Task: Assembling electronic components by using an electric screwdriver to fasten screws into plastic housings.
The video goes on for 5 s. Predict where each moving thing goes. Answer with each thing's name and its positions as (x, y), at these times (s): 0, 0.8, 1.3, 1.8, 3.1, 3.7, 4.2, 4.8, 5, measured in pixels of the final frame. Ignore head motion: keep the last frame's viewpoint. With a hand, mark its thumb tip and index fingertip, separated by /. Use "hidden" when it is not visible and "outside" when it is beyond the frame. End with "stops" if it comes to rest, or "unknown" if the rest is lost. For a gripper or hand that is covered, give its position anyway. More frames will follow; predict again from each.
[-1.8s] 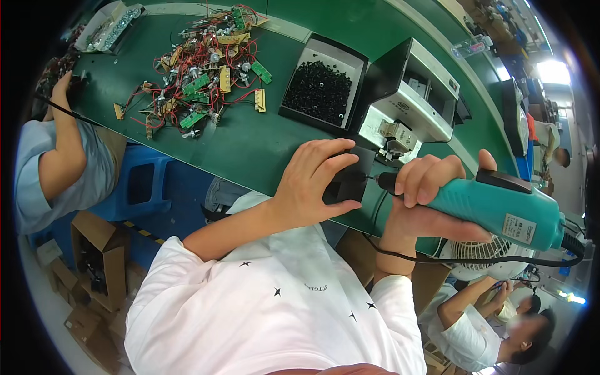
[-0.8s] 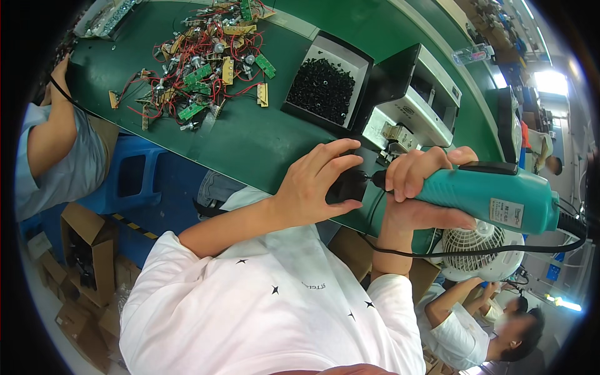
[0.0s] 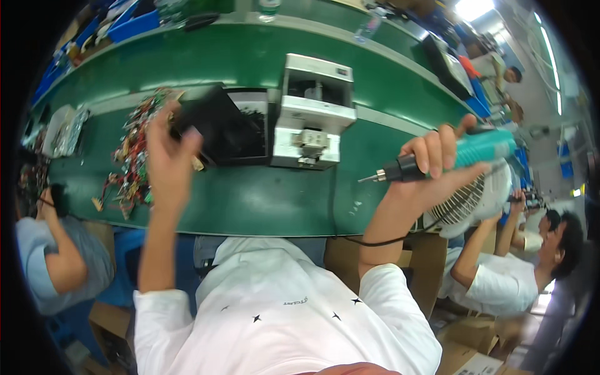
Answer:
teal electric screwdriver: (455, 155) (433, 167) (414, 184) (342, 170) (367, 117) (377, 150) (335, 138) (368, 142) (433, 130)
black plastic housing with bracket: (214, 125) (93, 89) stops
black plastic housing with bracket: hidden (299, 57) (248, 8) (219, 174) (258, 182) (257, 186) (253, 187) (253, 188) (232, 176)
left hand: (193, 134)/(178, 104) (293, 64)/(308, 58) (249, 16)/(256, 12) (225, 137)/(242, 133) (266, 199)/(257, 204) (274, 198)/(265, 201) (277, 197)/(266, 201) (290, 201)/(265, 179) (235, 190)/(222, 162)
right hand: (490, 167)/(472, 113) (446, 179)/(423, 143) (394, 190)/(386, 161) (289, 189)/(294, 150) (401, 144)/(344, 87) (435, 188)/(350, 91) (395, 184)/(306, 120) (441, 181)/(352, 106) (479, 147)/(437, 91)

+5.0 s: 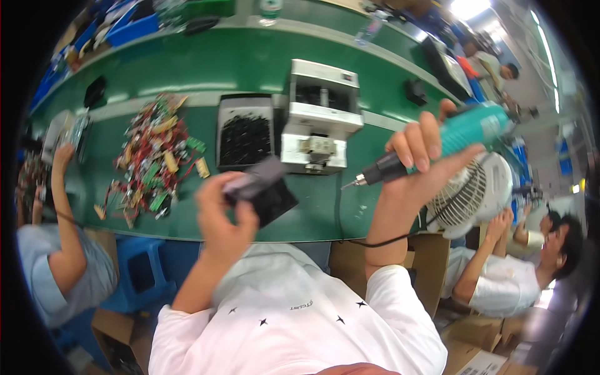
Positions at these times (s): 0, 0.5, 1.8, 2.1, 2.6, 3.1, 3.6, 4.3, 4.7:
teal electric screwdriver: (442, 141) (457, 136) (456, 165) (423, 201) (413, 225) (411, 236) (411, 236) (411, 236) (412, 166)
black plastic housing with bracket: (263, 191) (100, 94) stops
black plastic housing with bracket: (415, 92) (415, 92) (415, 92) (415, 92) (370, 55) (287, 54) (299, 93) (278, 183) (288, 198)
left hand: (246, 197)/(233, 168) (265, 33)/(266, 36) (322, 202)/(334, 176) (370, 230)/(386, 176) (373, 251)/(390, 218) (289, 106)/(287, 96) (268, 120)/(271, 126) (251, 199)/(250, 203) (277, 207)/(271, 211)
right hand: (484, 157)/(447, 104) (478, 133)/(452, 97) (470, 173)/(426, 132) (422, 194)/(396, 166) (358, 59)/(383, 54) (311, 110)/(321, 58) (306, 145)/(319, 131) (424, 164)/(397, 132) (430, 186)/(388, 131)

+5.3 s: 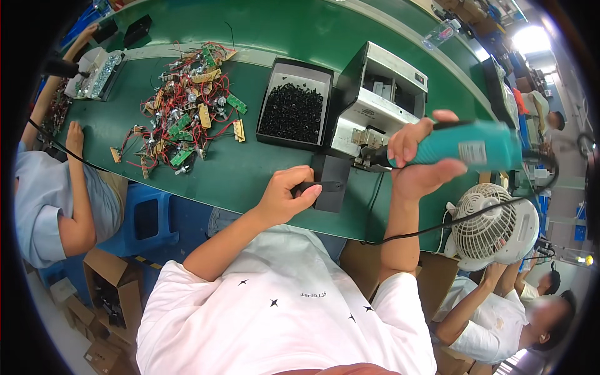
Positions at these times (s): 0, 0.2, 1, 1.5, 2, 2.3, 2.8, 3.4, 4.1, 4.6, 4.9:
teal electric screwdriver: (450, 148) (473, 183) (434, 185) (484, 257) (493, 240) (522, 212) (569, 180) (539, 140) (532, 142) (539, 187) (491, 208)
black plastic housing with bracket: (328, 183) (328, 182) (321, 183) (306, 191) (298, 29) (110, 26) stops
left hand: (315, 190)/(305, 193) (315, 190)/(305, 193) (321, 190)/(308, 189) (326, 202)/(313, 170) (270, 14)/(267, 15) outside (459, 185)/(454, 186) (458, 174)/(448, 177) (464, 151)/(448, 160) (390, 181)/(390, 170) (408, 199)/(435, 154)
right hand: (479, 176)/(429, 105) (504, 226)/(472, 129) (459, 253)/(409, 143) (499, 307)/(511, 223) (506, 267)/(503, 195) (524, 214)/(516, 165) (557, 157)/(556, 119) (548, 139)/(541, 101) (542, 128)/(535, 97) (505, 163)/(484, 126) (474, 181)/(454, 140)

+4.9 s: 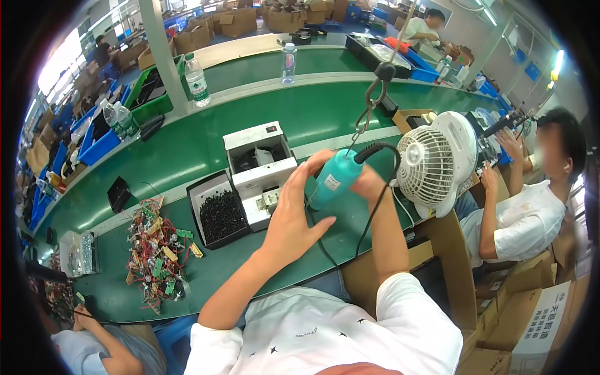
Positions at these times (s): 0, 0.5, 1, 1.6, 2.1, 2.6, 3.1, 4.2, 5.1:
teal electric screwdriver: (335, 180) (362, 203) (322, 252) (322, 252) (322, 252) (322, 252) (320, 181) (262, 195) (285, 208)
black plastic housing with bracket: (387, 106) (375, 106) (277, 144) (241, 200) (243, 186) (246, 196) (256, 246) (256, 247) (247, 250)
left hand: (323, 216)/(310, 172) (341, 237)/(342, 209) (239, 163)/(225, 127) (244, 190)/(226, 183) (239, 196)/(220, 191) (245, 207)/(225, 199) (262, 257)/(256, 258) (261, 253)/(258, 262) (264, 249)/(244, 246)
right hand: (351, 162)/(319, 148) (384, 102)/(388, 102) (298, 131)/(281, 124) (267, 187)/(257, 175) (272, 208)/(271, 195) (278, 210)/(273, 196) (361, 190)/(323, 150) (329, 192)/(255, 145) (352, 214)/(268, 163)

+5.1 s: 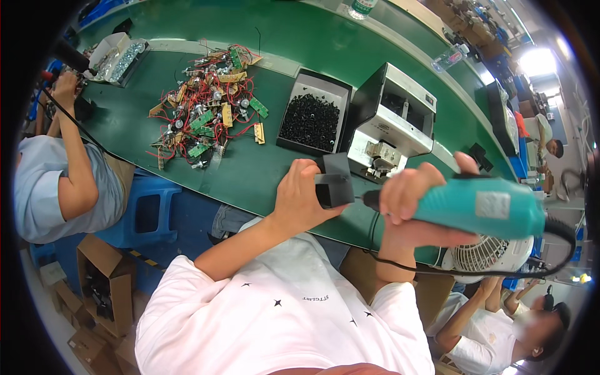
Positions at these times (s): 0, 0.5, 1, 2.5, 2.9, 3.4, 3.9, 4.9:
teal electric screwdriver: (464, 204) (453, 223) (467, 226) (443, 249) (443, 249) (443, 249) (443, 249) (455, 167)
black plastic housing with bracket: (334, 181) (340, 197) (359, 132) (161, 10) stops
black plastic housing with bracket: (480, 157) (480, 157) (480, 157) (470, 95) (473, 111) (441, 161) (416, 167) (343, 183)
left hand: (335, 187)/(322, 171) (325, 191)/(330, 158) (344, 100)/(342, 84) (391, 73)/(395, 58) (433, 114)/(437, 107) (385, 167)/(386, 151) (366, 174)/(371, 179) (326, 191)/(318, 193)
right hand: (485, 251)/(459, 144) (425, 233)/(429, 169) (446, 236)/(451, 180) (461, 114)/(469, 106) (457, 133)/(479, 123) (401, 191)/(412, 174) (437, 199)/(427, 174) (458, 186)/(434, 126)

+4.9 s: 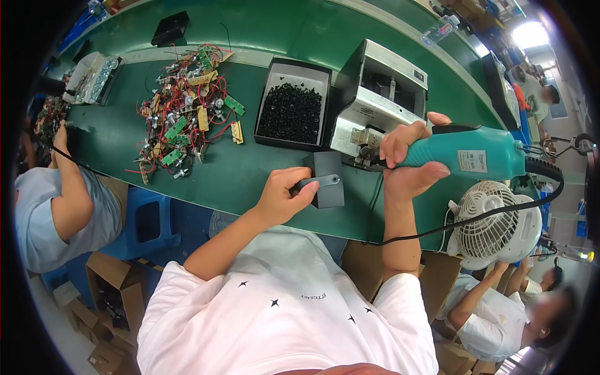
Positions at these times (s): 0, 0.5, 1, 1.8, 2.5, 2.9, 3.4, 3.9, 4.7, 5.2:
teal electric screwdriver: (452, 154) (455, 170) (439, 183) (479, 245) (468, 204) (468, 164) (468, 164) (468, 164) (487, 190) hidden
black plastic housing with bracket: (325, 179) (322, 183) (319, 184) (305, 198) (298, 13) stops
left hand: (313, 187)/(305, 190) (317, 190)/(303, 193) (316, 191)/(303, 194) (312, 197)/(303, 153) (294, 11)/(290, 0) (327, 210)/(316, 209) (345, 205)/(360, 166) (264, 21)/outside (397, 207)/(411, 190) (399, 205)/(407, 191)
right hand: (456, 177)/(424, 106) (477, 215)/(426, 112) (435, 234)/(392, 133) (491, 291)/(500, 213) (473, 219)/(464, 169) (461, 144)/(459, 125) (450, 141)/(448, 137) (441, 144)/(440, 141) (499, 208)/(487, 157) unknown

